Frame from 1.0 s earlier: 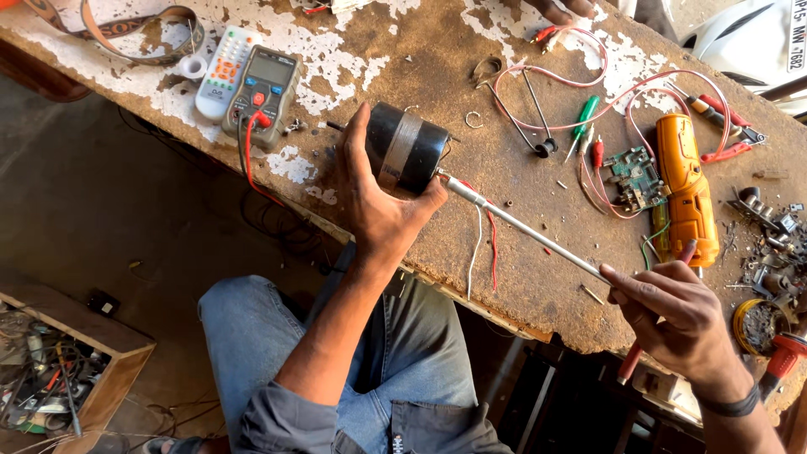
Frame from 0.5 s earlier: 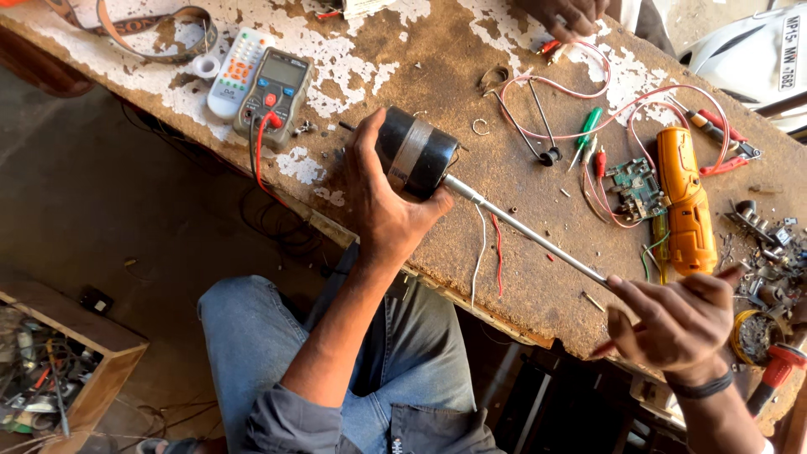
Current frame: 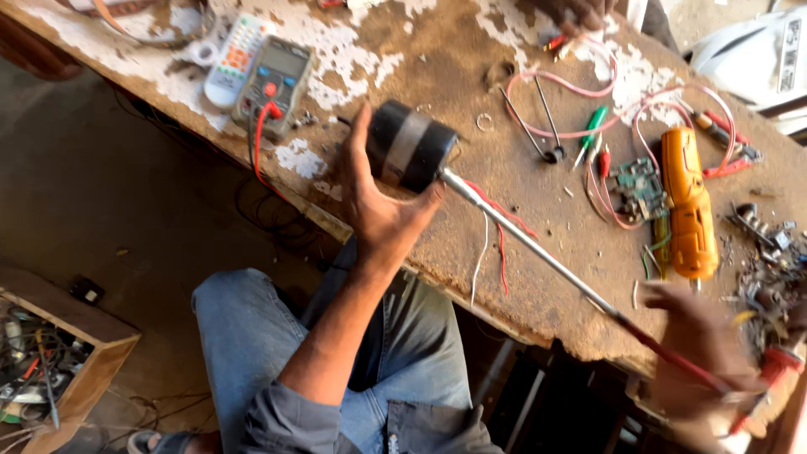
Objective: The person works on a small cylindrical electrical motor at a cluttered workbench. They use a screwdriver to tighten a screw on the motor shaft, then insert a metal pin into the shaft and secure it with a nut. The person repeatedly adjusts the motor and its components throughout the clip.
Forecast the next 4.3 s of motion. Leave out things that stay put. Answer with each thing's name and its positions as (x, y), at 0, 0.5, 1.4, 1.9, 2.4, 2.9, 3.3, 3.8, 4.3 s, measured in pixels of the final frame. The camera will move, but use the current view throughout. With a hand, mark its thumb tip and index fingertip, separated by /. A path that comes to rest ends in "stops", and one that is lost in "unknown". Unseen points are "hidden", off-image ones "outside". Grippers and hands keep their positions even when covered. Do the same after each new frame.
red T-handle socket wrench: (567, 275) (535, 250) (558, 258) (546, 248) (566, 250) (565, 259) (561, 241) (572, 253) (551, 265)
left hand: (453, 180)/(358, 110) (451, 183)/(370, 117) (441, 176)/(360, 116) (441, 180)/(356, 122) (440, 183)/(361, 122) (443, 185)/(365, 128) (441, 185)/(362, 123) (447, 186)/(369, 126) (446, 191)/(374, 127)
right hand: (736, 368)/(664, 286) (595, 334)/(599, 304) (645, 327)/(703, 290) (647, 332)/(653, 282) (675, 295)/(662, 266) (691, 323)/(653, 323) (680, 338)/(669, 309) (689, 336)/(697, 278) (643, 323)/(626, 333)

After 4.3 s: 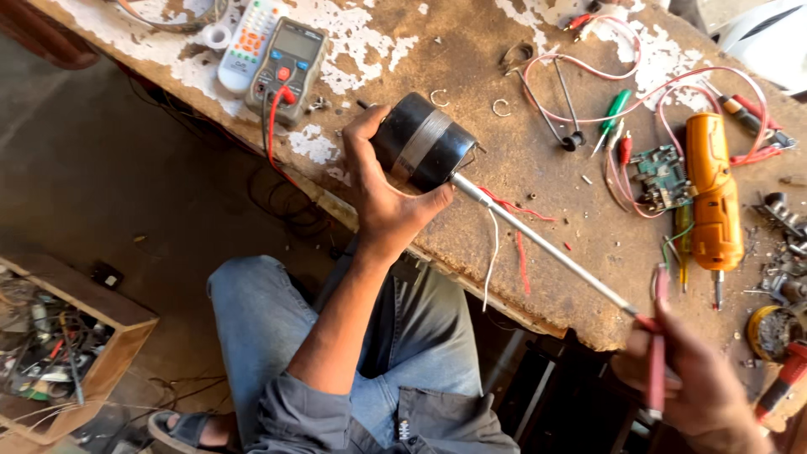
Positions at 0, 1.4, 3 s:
black cylindrical motor with wires: (424, 143) (419, 143) (387, 157)
red T-handle socket wrench: (564, 257) (535, 282) (481, 306)
left hand: (459, 182)/(385, 114) (452, 194)/(384, 114) (412, 187)/(397, 147)
right hand: (658, 320)/(639, 329) (588, 355)/(589, 313) (544, 376)/(529, 349)

